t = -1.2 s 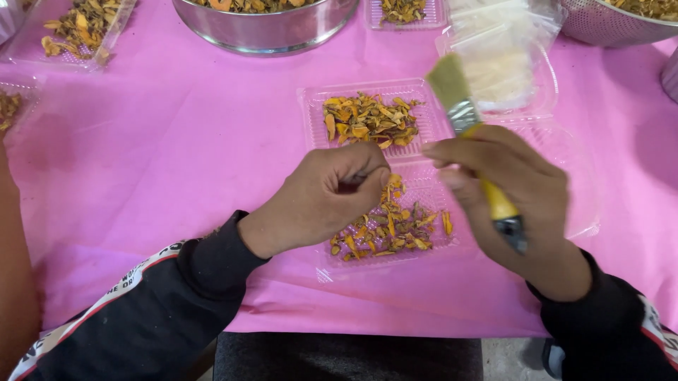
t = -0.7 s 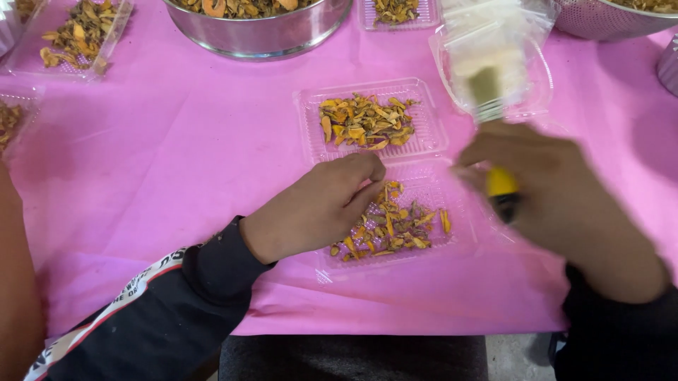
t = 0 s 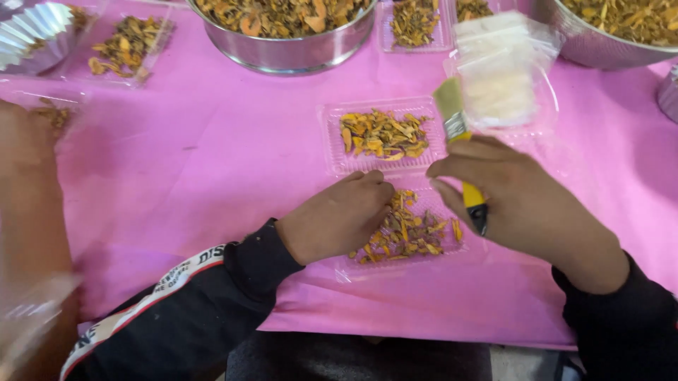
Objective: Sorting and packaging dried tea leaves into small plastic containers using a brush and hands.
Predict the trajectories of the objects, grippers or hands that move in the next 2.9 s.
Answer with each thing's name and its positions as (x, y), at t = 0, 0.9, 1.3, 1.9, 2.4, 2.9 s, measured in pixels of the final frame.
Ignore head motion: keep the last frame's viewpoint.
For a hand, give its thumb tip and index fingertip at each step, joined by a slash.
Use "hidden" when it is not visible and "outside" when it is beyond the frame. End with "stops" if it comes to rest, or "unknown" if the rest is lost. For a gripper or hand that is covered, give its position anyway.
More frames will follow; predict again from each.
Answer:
yellow-handled paintbrush: (464, 158) (468, 149) (452, 155) (435, 166) (467, 141) (599, 76)
left hand: (382, 210)/(378, 218) (450, 304)/(448, 290) (309, 291)/(306, 264) (195, 227)/(190, 212) (335, 253)/(320, 223) (338, 259)/(331, 226)
right hand: (435, 184)/(433, 188) (442, 168)/(438, 167) (428, 189)/(418, 163) (409, 191)/(408, 174) (443, 161)/(431, 136) (543, 86)/(561, 101)

